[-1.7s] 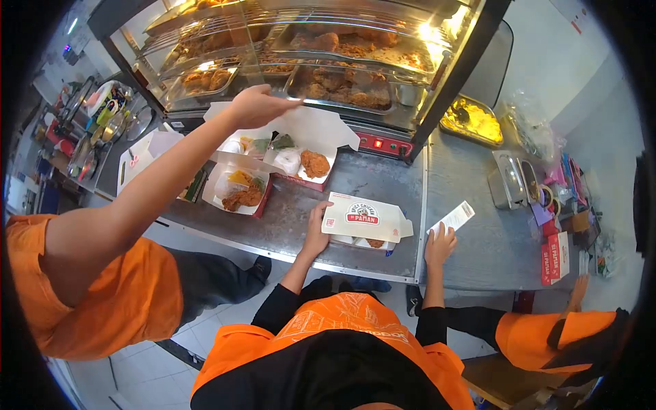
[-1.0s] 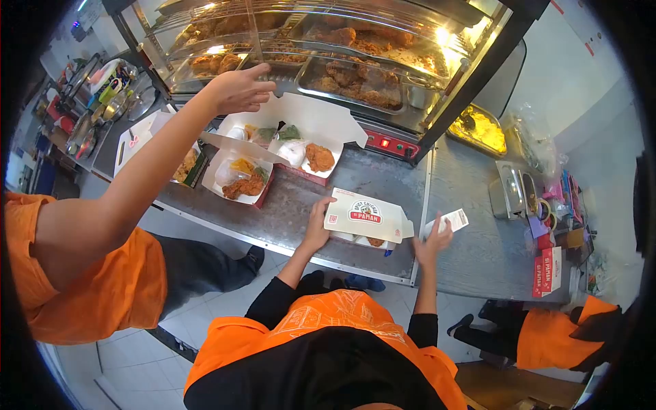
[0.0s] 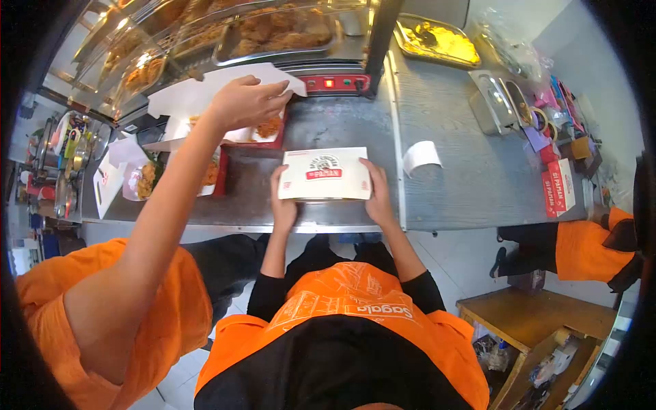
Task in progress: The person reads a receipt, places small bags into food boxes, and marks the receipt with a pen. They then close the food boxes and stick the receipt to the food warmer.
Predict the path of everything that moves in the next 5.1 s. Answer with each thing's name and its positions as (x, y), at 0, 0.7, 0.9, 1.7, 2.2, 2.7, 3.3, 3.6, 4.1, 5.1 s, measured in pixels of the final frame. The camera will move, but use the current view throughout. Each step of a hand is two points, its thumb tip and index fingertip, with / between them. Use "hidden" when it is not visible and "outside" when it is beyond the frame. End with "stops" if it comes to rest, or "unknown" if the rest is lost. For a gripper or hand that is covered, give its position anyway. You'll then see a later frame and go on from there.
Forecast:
red and white food box: (324, 175) (457, 198) (456, 195) (458, 191) (454, 190) (455, 189) (503, 174) (516, 174) (516, 175) (525, 174)
red and white food box: (258, 123) (258, 123) (258, 123) (258, 123) (258, 123) (258, 123) (261, 120) (281, 140) (353, 164) (464, 169)
left hand: (294, 183)/(289, 168) (434, 203)/(430, 187) (431, 202)/(428, 184) (437, 206)/(426, 185) (440, 214)/(435, 185) (437, 209)/(439, 193) (291, 136)/(279, 132) (321, 153)/(315, 153) (403, 171)/(397, 170) (436, 143)/(434, 131)
right hand: (365, 183)/(365, 159) (487, 194)/(484, 181) (484, 196)/(484, 180) (479, 210)/(486, 187) (467, 215)/(475, 187) (469, 213)/(474, 190) (502, 200)/(506, 186) (514, 194)/(520, 183) (515, 194)/(521, 182) (502, 159)/(506, 154)

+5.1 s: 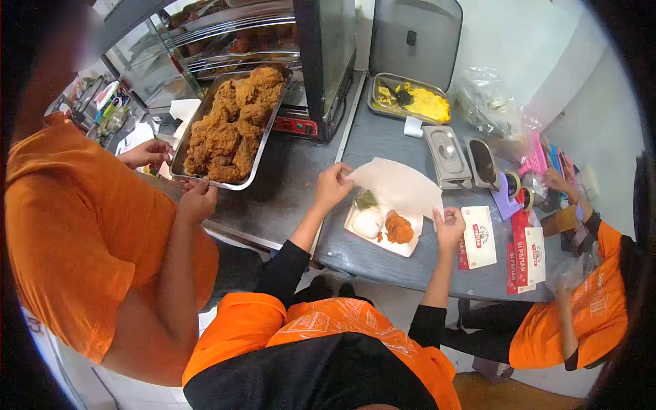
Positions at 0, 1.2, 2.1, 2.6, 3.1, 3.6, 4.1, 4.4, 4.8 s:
red and white food box: (387, 217) (386, 221) (386, 219) (387, 216) (420, 221) stops
red and white food box: (176, 162) (176, 162) (176, 162) (176, 162) (176, 162) (176, 150) (221, 165) (219, 171) (227, 173)
left hand: (349, 183)/(350, 172) (360, 209)/(359, 195) (362, 230)/(368, 213) (360, 231)/(361, 206) (234, 107)/(228, 102) (241, 114)/(239, 111) (246, 173)/(236, 161) (242, 173)/(240, 161) (259, 177)/(259, 169)
right hand: (434, 213)/(441, 209) (418, 230)/(423, 219) (400, 248)/(404, 225) (388, 247)/(389, 233) (401, 243)/(411, 229) (388, 266)/(404, 255) (380, 265)/(390, 252) (380, 264)/(389, 252) (383, 254)/(393, 239)

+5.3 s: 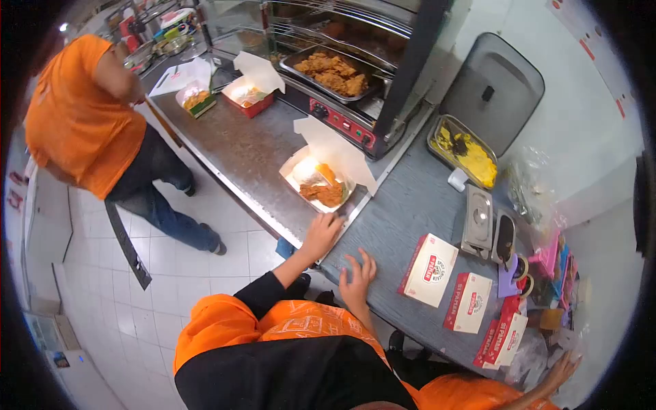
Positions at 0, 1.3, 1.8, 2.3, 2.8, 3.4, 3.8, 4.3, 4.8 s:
left hand: (335, 227)/(341, 214) (301, 131)/(306, 121) (320, 135)/(317, 132) (295, 162)/(301, 151) (297, 156)/(301, 147) (284, 186)/(299, 162) (293, 187)/(311, 162) (290, 174)/(310, 160) (290, 184)/(305, 164)
right hand: (345, 268)/(347, 256) (373, 183)/(383, 183) (366, 162)/(377, 154) (351, 188)/(354, 180) (348, 194)/(358, 175) (324, 207)/(340, 189) (323, 204)/(330, 183) (328, 203)/(328, 182) (314, 204)/(326, 176)

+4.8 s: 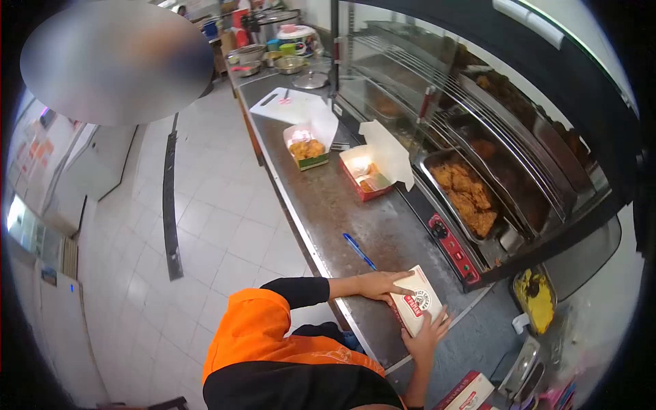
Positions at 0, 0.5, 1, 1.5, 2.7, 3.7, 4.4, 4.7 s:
red and white food box: (415, 300) (451, 346) (458, 372) stops
red and white food box: (369, 169) (369, 169) (372, 173) (410, 272) (423, 290) (423, 291) (418, 290) (413, 284)
sliding glass door of the food warmer: (390, 82) (390, 82) (390, 82) (390, 82) (400, 70) (414, 79) (483, 176) (476, 192)
left hand: (392, 306)/(414, 292) (390, 293)/(399, 280) (376, 204)/(375, 198) (387, 308)/(399, 303) (435, 114)/(429, 110) (454, 133)/(443, 130) (535, 246)/(534, 235) (503, 263)/(511, 245)
right hand: (405, 331)/(428, 310) (433, 357)/(461, 356) (417, 322)/(437, 322) (421, 305)/(430, 305) (423, 253)/(431, 247) (448, 206)/(452, 211) (429, 322)/(429, 323) (428, 303)/(434, 316)

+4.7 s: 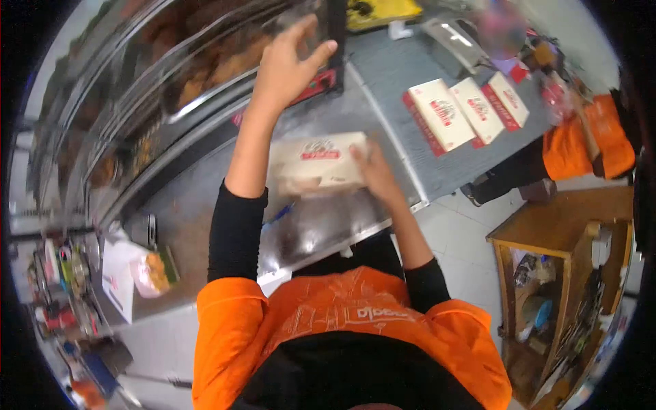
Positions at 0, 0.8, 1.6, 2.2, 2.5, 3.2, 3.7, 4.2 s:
red and white food box: (320, 164) (306, 165) (316, 164) (318, 162) (317, 163) (314, 157) (304, 164) (375, 140)
green and white food box: (153, 272) (153, 272) (153, 272) (153, 272) (153, 272) (153, 272) (148, 279) (174, 256)
sliding glass door of the food warmer: (210, 67) (176, 54) stops
left hand: (328, 42)/(303, 24) (248, 137)/(260, 127) (275, 166)/(273, 145) (283, 167)/(271, 150) (297, 196)/(280, 172) (300, 186)/(289, 162) (169, 279)/(158, 282) (204, 244)/(203, 252)
right hand: (350, 150)/(366, 140) (333, 111)/(343, 120) (368, 136)/(350, 127) (355, 146)/(356, 127) (356, 179)/(357, 152) (346, 190)/(335, 156) (324, 180)/(303, 133) (377, 158)/(391, 114)

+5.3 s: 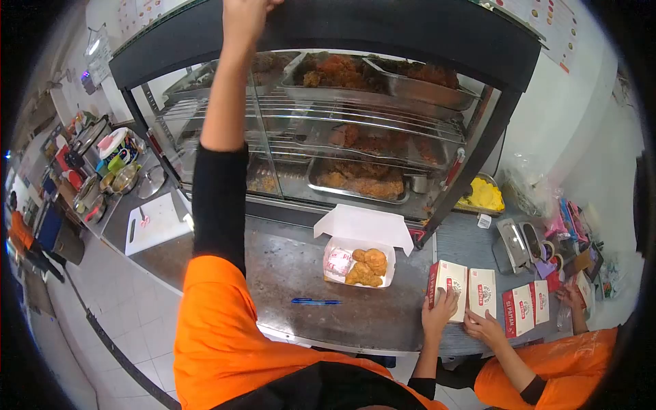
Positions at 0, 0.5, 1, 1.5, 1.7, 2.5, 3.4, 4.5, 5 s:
printed order receipt: hidden (354, 175) (366, 277) (362, 282) (363, 283) (366, 285) (356, 276) (327, 264) (343, 261)
left hand: outside (346, 179)/(350, 159) (357, 306)/(361, 265) (354, 312)/(358, 269) (354, 311)/(359, 269) (356, 311)/(363, 271) (352, 302)/(351, 262) (326, 291)/(318, 248) (340, 287)/(335, 245)
right hand: (427, 300)/(443, 288) (416, 308)/(427, 296) (387, 301)/(394, 289) (369, 305)/(387, 282) (366, 311)/(382, 289) (378, 302)/(389, 280) (377, 288)/(393, 258) (331, 289)/(349, 265) (360, 293)/(377, 276)

